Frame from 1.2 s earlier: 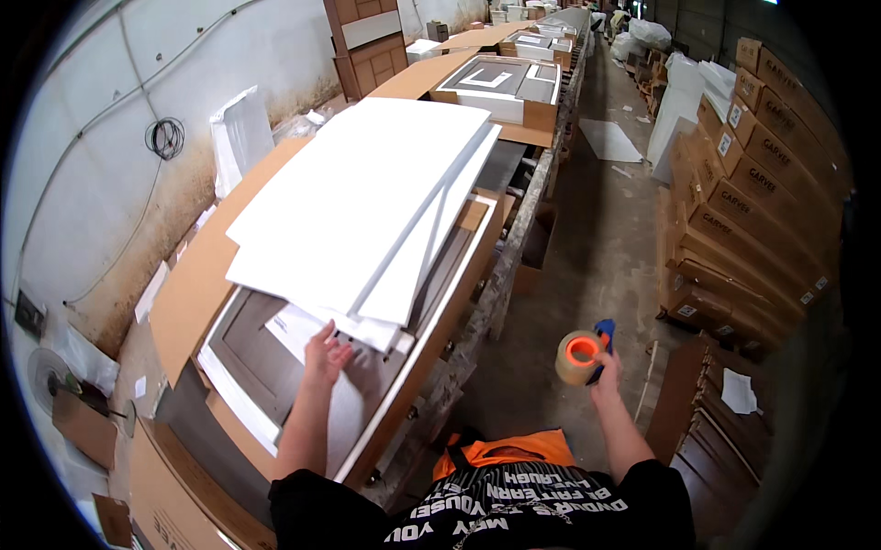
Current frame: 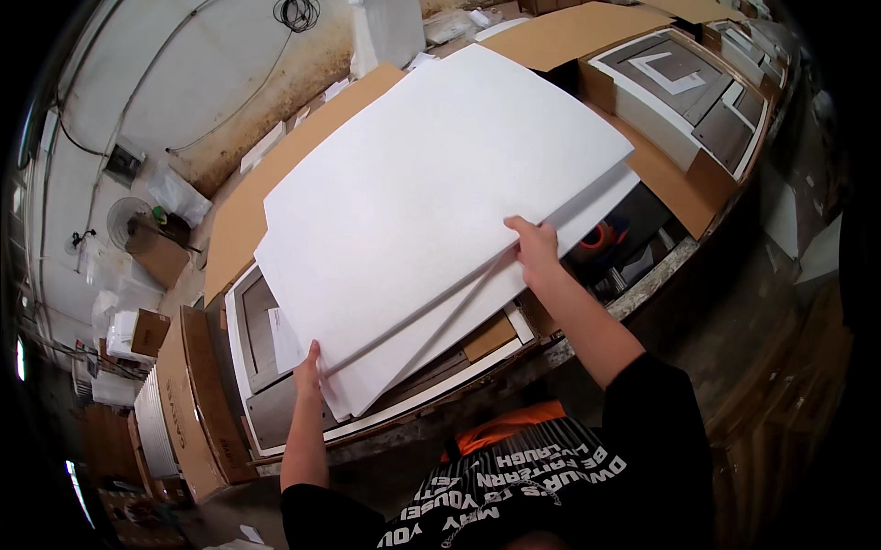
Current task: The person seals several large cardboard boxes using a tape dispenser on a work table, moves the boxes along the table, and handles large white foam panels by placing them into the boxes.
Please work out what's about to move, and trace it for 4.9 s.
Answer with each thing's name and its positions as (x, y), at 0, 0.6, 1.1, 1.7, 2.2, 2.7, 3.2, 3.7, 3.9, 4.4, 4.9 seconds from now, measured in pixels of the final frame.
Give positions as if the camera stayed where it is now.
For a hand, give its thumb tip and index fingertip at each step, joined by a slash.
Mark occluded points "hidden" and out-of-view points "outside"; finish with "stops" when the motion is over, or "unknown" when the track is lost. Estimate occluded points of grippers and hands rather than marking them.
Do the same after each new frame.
white foam panel: (427, 206) (424, 194) (212, 243) (118, 282) (217, 223) (399, 167) (595, 156) (746, 263) (722, 271) (689, 216) (714, 113)
white foam panel: (413, 337) (391, 329) (256, 311) (196, 318) (295, 302) (418, 343) (523, 342) (600, 236) (543, 209) (458, 176) (531, 187)
white foam panel: (475, 305) (475, 305) (445, 238) (403, 266) (424, 282) (222, 292) stops
left hand: (317, 341)/(318, 357) (275, 350)/(293, 334) (161, 390)/(166, 351) (162, 425)/(161, 395) (205, 386)/(210, 357) (318, 353)/(312, 310) (433, 254)/(470, 240) (549, 241)/(561, 243) (468, 210)/(479, 220) (337, 239)/(343, 243) (364, 234)/(334, 229)
right hand: (508, 225)/(528, 227) (566, 189)/(564, 175) (651, 174)/(642, 165) (514, 290)/(512, 285) (553, 254)/(570, 233) (515, 273)/(499, 243) (687, 282)/(695, 271) (782, 408)/(785, 387) (788, 379)/(785, 357) (754, 297)/(749, 285) (784, 142)/(779, 153)

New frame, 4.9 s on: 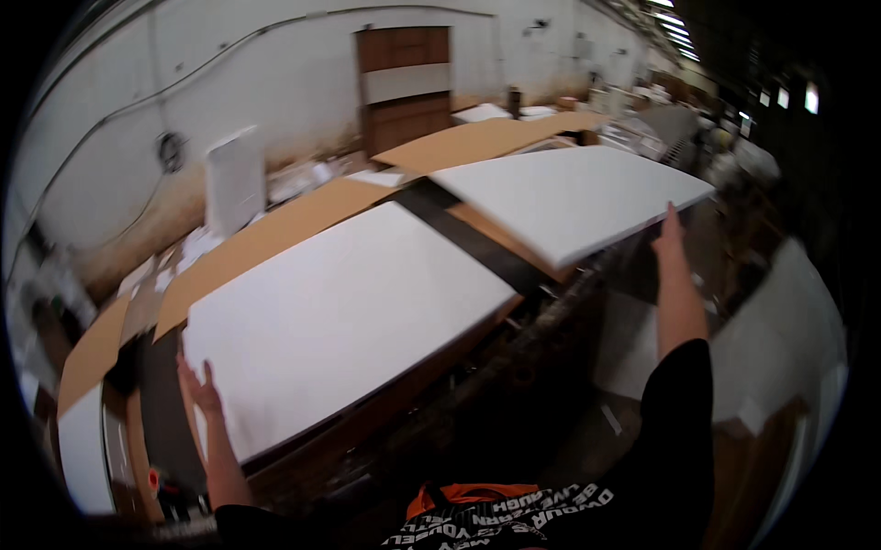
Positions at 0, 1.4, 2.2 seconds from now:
blue and orange tape dispenser: (160, 484) (160, 484) (250, 469)
white foam panel: (344, 323) (372, 293) (372, 293)
left hand: (204, 362)/(178, 354) outside outside
right hand: (668, 203)/(662, 215) (276, 445)/(259, 431) (345, 403)/(327, 381)

